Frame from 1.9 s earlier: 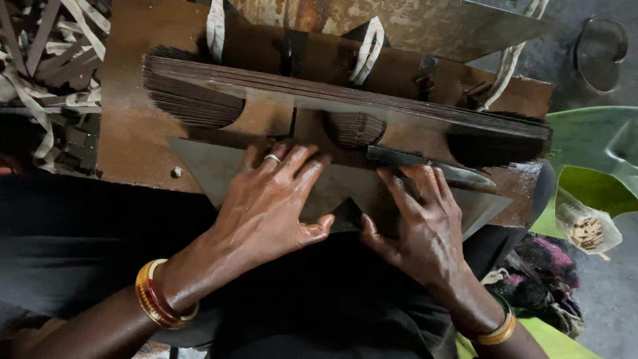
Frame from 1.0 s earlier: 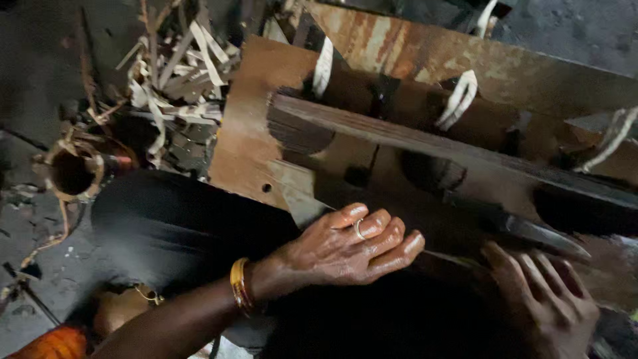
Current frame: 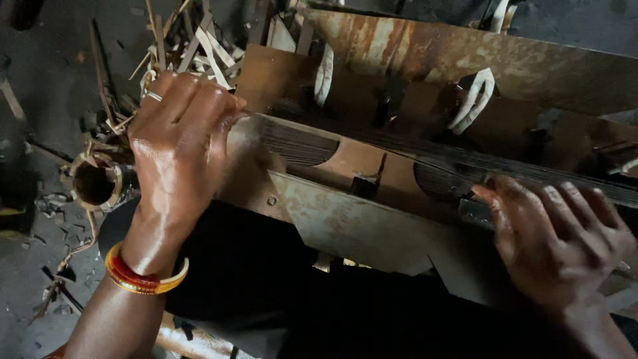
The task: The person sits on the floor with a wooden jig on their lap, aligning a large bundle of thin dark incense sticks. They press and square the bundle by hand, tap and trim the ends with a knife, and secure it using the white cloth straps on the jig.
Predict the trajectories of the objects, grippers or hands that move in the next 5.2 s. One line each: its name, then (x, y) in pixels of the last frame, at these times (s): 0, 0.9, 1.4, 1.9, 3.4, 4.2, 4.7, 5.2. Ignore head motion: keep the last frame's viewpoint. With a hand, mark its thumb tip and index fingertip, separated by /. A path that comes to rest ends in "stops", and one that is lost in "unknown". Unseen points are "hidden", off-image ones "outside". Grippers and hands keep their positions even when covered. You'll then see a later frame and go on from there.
thin grey metal lamination sheet: (391, 153) (390, 147) (417, 149) (420, 149) (422, 148) (424, 155) stops
thin grey metal lamination sheet: (431, 236) (431, 236) (431, 236) (431, 236) (431, 236) (423, 232) (426, 232) (454, 253)
left hand: (234, 111)/(227, 109) (247, 125)/(248, 124) (347, 144)/(375, 55) (370, 150)/(400, 67) (381, 147)/(410, 59) (400, 263)/(407, 198) (401, 259)/(408, 197) (391, 224)/(436, 219)
right hand: (505, 210)/(507, 180) (500, 186)/(513, 167) (498, 179)/(532, 131) (512, 175)/(524, 125) (511, 182)/(527, 127) (449, 278)/(478, 218) (446, 278)/(483, 218) (467, 262)/(524, 246)

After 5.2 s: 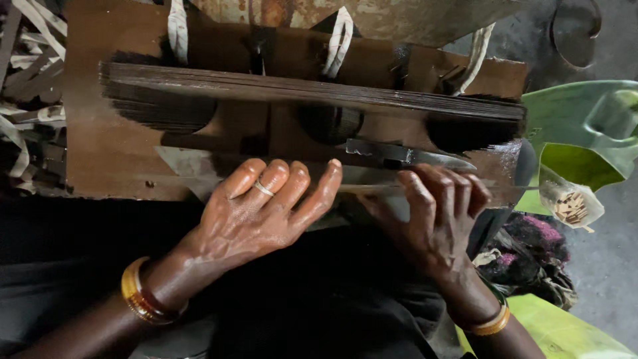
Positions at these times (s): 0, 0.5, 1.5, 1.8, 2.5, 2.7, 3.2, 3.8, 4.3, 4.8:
thin grey metal lamination sheet: (349, 187) (316, 201) (339, 125) (349, 114) (361, 116) (359, 111) (347, 103) (339, 102) (336, 104) (337, 111)
knife with black taped handle: (409, 156) (409, 156) (409, 156) (409, 156) (409, 156) (409, 156) (409, 156) (409, 156) (410, 162) (538, 162)
left hand: (294, 178)/(330, 162) (291, 201)/(299, 185) (346, 126)/(367, 111) (349, 110)/(357, 99) (327, 95)/(328, 100) (316, 93)/(317, 93) (313, 101)/(314, 100) (319, 87)/(320, 80) (309, 99)/(309, 96) (309, 105)/(309, 103)
right hand: (370, 200)/(406, 171) (440, 212)/(440, 194) (564, 134)/(551, 130) (565, 143)/(552, 120) (542, 148)/(530, 122) (537, 142)/(521, 121) (528, 131)/(521, 105) (518, 144)/(520, 113) (433, 169)/(406, 137) (456, 162)/(472, 153)

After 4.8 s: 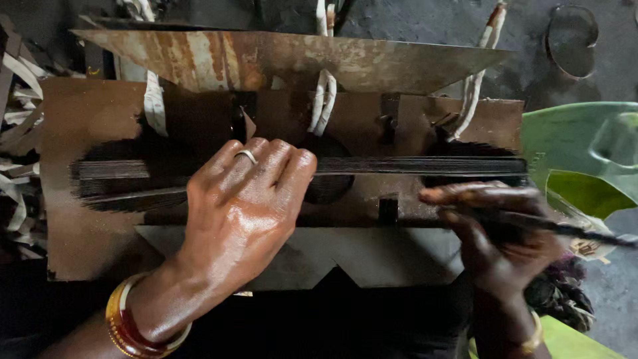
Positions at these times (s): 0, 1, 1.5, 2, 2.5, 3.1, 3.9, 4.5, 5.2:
thin grey metal lamination sheet: (324, 176) (322, 176) (318, 169) (313, 162) (319, 162) (319, 161) (313, 162) (316, 160) (318, 166)
thin grey metal lamination sheet: (334, 245) (334, 245) (334, 245) (334, 245) (334, 245) (334, 245) (334, 245) (334, 245) (331, 232)
knife with black taped handle: (543, 225) (425, 237) (594, 234) (493, 196) hidden hidden (518, 205) stops
left hand: (295, 167)/(294, 168) (300, 162)/(301, 158) (293, 162)/(288, 158) (268, 170)/(264, 101) (300, 163)/(294, 102) (288, 163)/(287, 96) (285, 164)/(282, 97) (280, 155)/(283, 96) (323, 269)/(308, 201)
right hand: (456, 213)/(472, 205) (398, 220)/(393, 206) (612, 225)/(603, 213) (492, 192)/(498, 168) (418, 174)/(412, 114) (406, 161)/(382, 122) (402, 166)/(376, 127) (392, 157)/(377, 116) (360, 257)/(366, 201)

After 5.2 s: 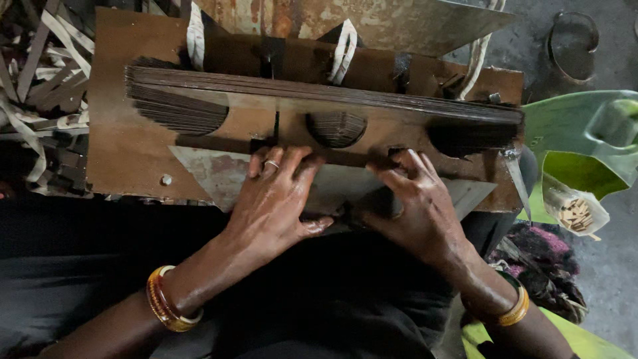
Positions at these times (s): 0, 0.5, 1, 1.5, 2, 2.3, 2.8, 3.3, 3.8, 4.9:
thin grey metal lamination sheet: (341, 183) (357, 193) (286, 144) (283, 111) (274, 102) (280, 118) (281, 137) (310, 126) (297, 123) (282, 111)
left hand: (329, 225)/(319, 158) (332, 219)/(344, 176) (137, 115)/(130, 103) (87, 85)/(97, 76) (80, 99)/(82, 87) (90, 108)/(109, 106) (99, 116)/(108, 110) (143, 113)/(131, 105) (165, 126)/(141, 115) (169, 121)/(151, 109)
right hand: (365, 216)/(373, 163) (386, 212)/(407, 189) (409, 193)/(412, 171) (406, 163)/(407, 141) (399, 153)/(396, 123) (400, 155)/(395, 130) (396, 187)/(387, 159) (413, 181)/(421, 164) (411, 180)/(419, 165) (399, 157)/(407, 146)

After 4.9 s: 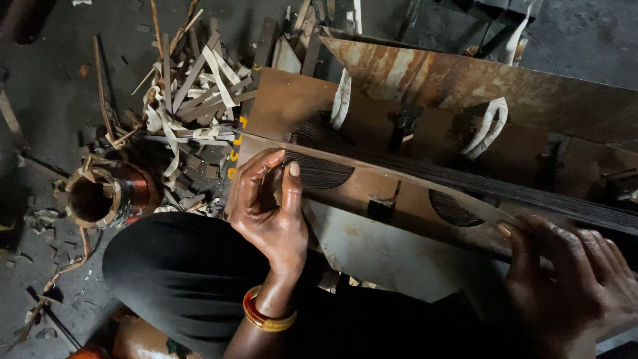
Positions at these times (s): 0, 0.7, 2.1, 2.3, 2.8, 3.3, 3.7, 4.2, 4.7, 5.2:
thin grey metal lamination sheet: (404, 177) (408, 180) (422, 175) (427, 175) (445, 177) (444, 178) (444, 175) (443, 180) (445, 183) (449, 182)
left hand: (292, 166)/(281, 154) (289, 160)/(269, 152) (295, 155)/(286, 148) (309, 146)/(292, 141) (375, 163)/(407, 96) (384, 164)/(419, 89) (391, 168)/(428, 91) (396, 171)/(439, 92) (402, 173)/(440, 96) (399, 180)/(439, 102)
right hand: (518, 236)/(532, 227) (526, 237)/(528, 213) (508, 202)/(534, 185) (511, 197)/(536, 180) (505, 191)/(537, 142) (520, 198)/(545, 151) (524, 197)/(542, 154) (523, 199)/(544, 152) (522, 203)/(543, 157) (520, 202)/(540, 154)

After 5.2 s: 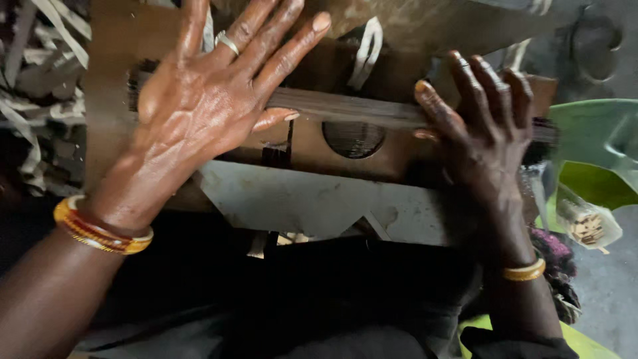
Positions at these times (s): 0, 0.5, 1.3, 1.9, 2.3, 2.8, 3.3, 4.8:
thin grey metal lamination sheet: (364, 197) (365, 195) (374, 206) (389, 147) (392, 137) (384, 128) (387, 121) (353, 118)
left hand: (297, 124)/(316, 29) (346, 228)/(351, 149) (330, 233)/(341, 174) (297, 147)/(337, 134) (324, 131)/(367, 121) (356, 120)/(396, 106) (351, 99)/(353, 97) (313, 122)/(325, 43)
right hand: (410, 130)/(418, 80) (390, 207)/(413, 153) (375, 221)/(409, 186) (580, 171)/(560, 152) (595, 166)/(575, 153) (603, 145)/(575, 147) (580, 170)/(565, 138) (442, 140)/(442, 89)

